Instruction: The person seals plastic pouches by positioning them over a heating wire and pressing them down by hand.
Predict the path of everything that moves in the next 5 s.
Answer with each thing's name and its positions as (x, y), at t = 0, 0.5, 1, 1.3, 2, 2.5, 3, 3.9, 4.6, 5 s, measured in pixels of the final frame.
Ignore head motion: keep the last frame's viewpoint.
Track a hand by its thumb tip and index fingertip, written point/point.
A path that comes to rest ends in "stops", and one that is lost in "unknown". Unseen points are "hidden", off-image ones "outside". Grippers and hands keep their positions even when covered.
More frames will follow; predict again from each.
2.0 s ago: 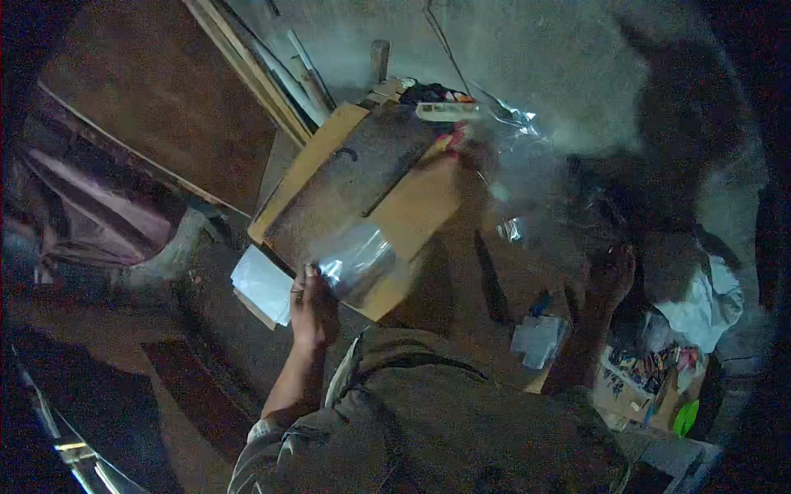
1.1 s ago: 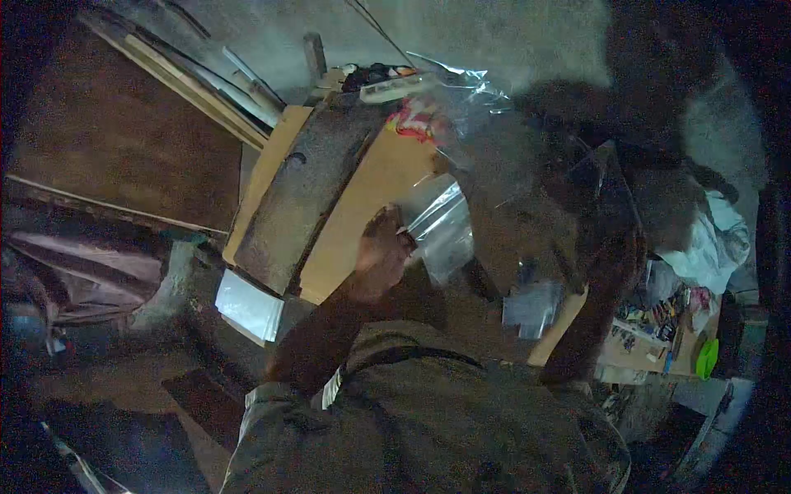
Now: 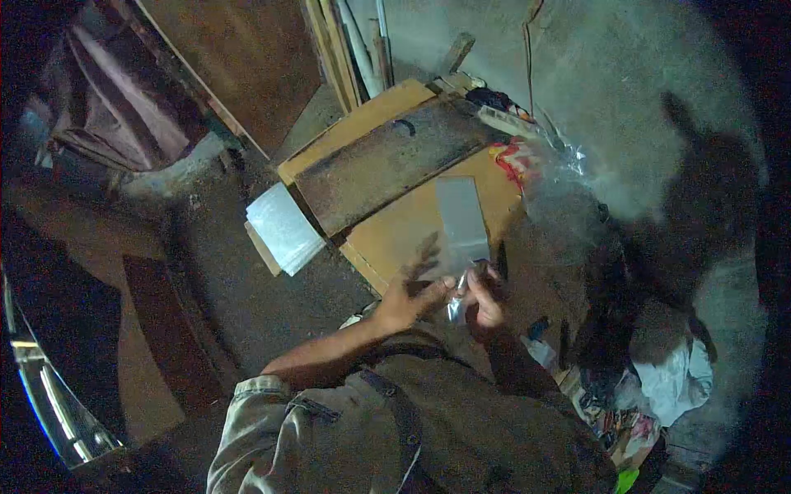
clear plastic sheet: (460, 296) (404, 276) (332, 300) (331, 305) (339, 303) (341, 306) (342, 303) (402, 271) (389, 262) (375, 266)
long translucent plastic pouch: (462, 228) (462, 228) (462, 228) (470, 247) (460, 249) (492, 234) (531, 259) (504, 281) stops
left hand: (450, 287)/(438, 243) (382, 240)/(339, 218) (310, 234)/(310, 230) (298, 239)/(299, 229) (313, 241)/(312, 234) (313, 240)/(313, 231) (322, 238)/(322, 228) (389, 273)/(348, 238) (329, 251)/(340, 260) (312, 246)/(326, 250)
right hand: (470, 281)/(463, 271) (459, 288)/(454, 296) (473, 259)/(484, 250) (481, 248)/(476, 236) (470, 242)/(476, 236) (512, 229)/(518, 225) (517, 304)/(517, 297) (399, 300)/(392, 286) (431, 243)/(433, 224) (435, 247)/(436, 237)

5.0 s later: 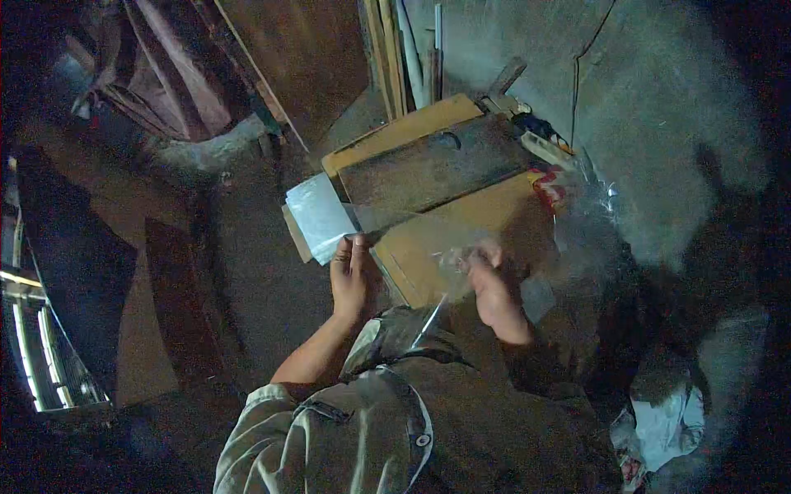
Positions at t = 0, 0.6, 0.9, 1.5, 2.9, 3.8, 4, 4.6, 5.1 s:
clear plastic sheet: (414, 266) (418, 249) (426, 263) (425, 275) (402, 190) stops
left hand: (357, 237)/(370, 243) (364, 249)/(382, 254) (366, 245)/(376, 257) (381, 242)/(369, 231) (366, 201)/(352, 170) (388, 226)/(383, 193) (390, 226)/(380, 193) (391, 226)/(378, 195) (417, 311)/(420, 287)
right hand: (473, 256)/(475, 247) (465, 257)/(462, 254) (486, 241)/(483, 244) (485, 238)/(488, 229) (424, 153)/(428, 140) (417, 186)/(415, 161) (417, 184)/(416, 159) (436, 192)/(435, 174) (462, 269)/(459, 254)

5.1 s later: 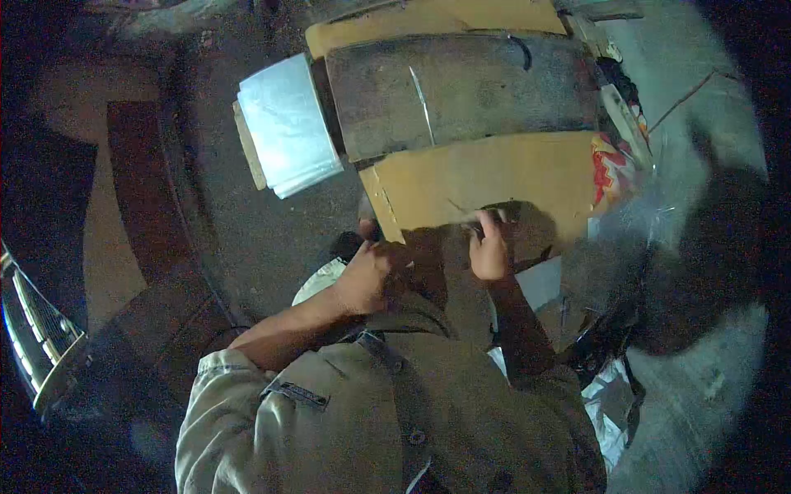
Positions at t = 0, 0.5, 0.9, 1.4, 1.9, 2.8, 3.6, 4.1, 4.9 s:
left hand: (400, 289)/(412, 256) (448, 250)/(445, 225) (439, 235)/(432, 199) (421, 241)/(406, 182) (411, 231)/(406, 193) (411, 203)/(396, 171) (468, 202)/(439, 148) (468, 199)/(442, 146) unknown
right hand: (473, 230)/(476, 211) (466, 247)/(466, 233) (456, 250)/(480, 201) (441, 260)/(474, 197) (433, 266)/(463, 201) (451, 181)/(449, 181) (451, 164)/(450, 159) (468, 149)/(469, 128) (475, 142)/(478, 115)

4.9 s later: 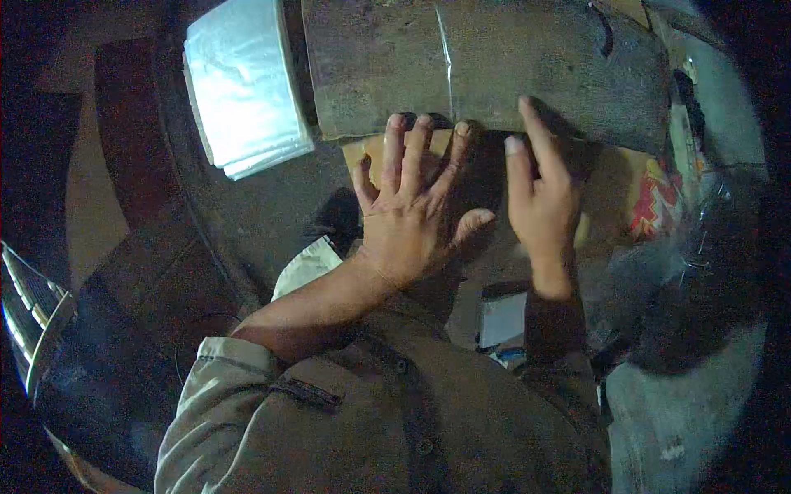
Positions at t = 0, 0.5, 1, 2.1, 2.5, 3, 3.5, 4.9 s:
clear plastic sheet: (446, 65) (446, 65) (446, 65) (446, 65) (446, 65) (442, 61) (426, 247) (357, 470)
small curved black tool: (606, 28) (605, 31) (527, 90) (595, 42) (617, 48) stops
right hand: (516, 140)/(528, 100) (596, 30)/(611, 36) (540, 104)/(551, 93) (605, 58)/(609, 56) (615, 50)/(626, 57) (470, 144)/(472, 135) (448, 285)/(442, 278) outside/(403, 485)

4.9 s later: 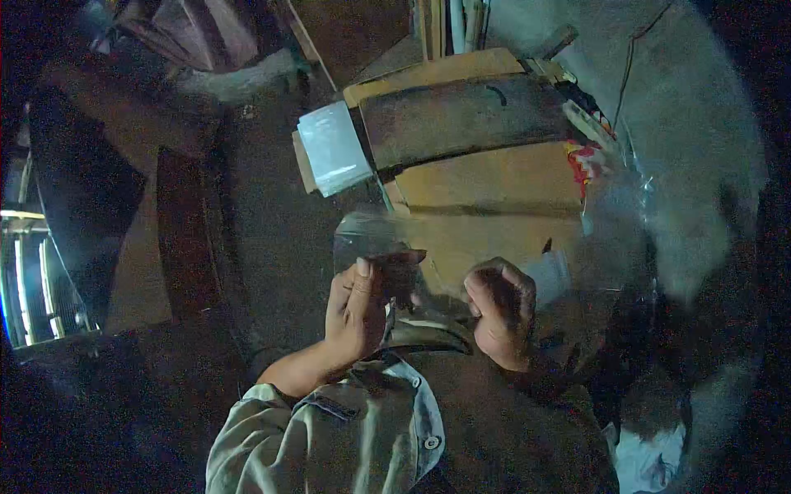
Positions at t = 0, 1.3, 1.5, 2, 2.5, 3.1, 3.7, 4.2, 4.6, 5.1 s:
clear plastic sheet: (426, 253) (413, 273) (415, 266) (447, 354) (366, 247) (424, 129) stops
left hand: (361, 260)/(409, 252) (346, 262)/(397, 252) (325, 255)/(377, 250) (381, 404)/(395, 397) (305, 164)/(298, 164) (387, 165)/(377, 131) (392, 141)/(381, 106) (393, 154)/(390, 120) (408, 176)/(395, 138) (417, 190)/(403, 149)
right hand: (469, 279)/(468, 283) (459, 292)/(460, 291) (482, 289)/(482, 281) (468, 317)/(425, 287) (476, 230)/(476, 233) (441, 114)/(444, 119) (431, 129)/(438, 103) (438, 131)/(441, 106) (447, 141)/(448, 115) (453, 141)/(454, 116)

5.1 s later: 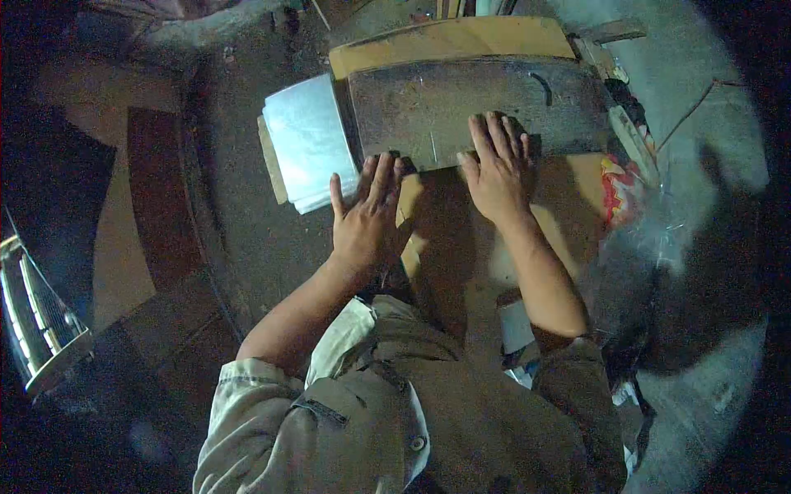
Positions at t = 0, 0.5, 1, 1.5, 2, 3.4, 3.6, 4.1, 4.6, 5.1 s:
left hand: (412, 218)/(398, 162) (420, 225)/(403, 166) (355, 152)/(330, 119) (359, 128)/(343, 113) (358, 134)/(349, 118) (392, 191)/(381, 142) (390, 196)/(379, 149) (418, 293)/(423, 243) (445, 340)/(467, 306) (442, 347)/(464, 318)
right hand: (469, 153)/(478, 118) (427, 154)/(433, 97) (446, 171)/(430, 120) (447, 171)/(435, 122) (452, 171)/(443, 129) (455, 123)/(452, 85) (470, 145)/(471, 109) (561, 294)/(570, 276) (544, 391)/(549, 388) (502, 398)/(523, 392)

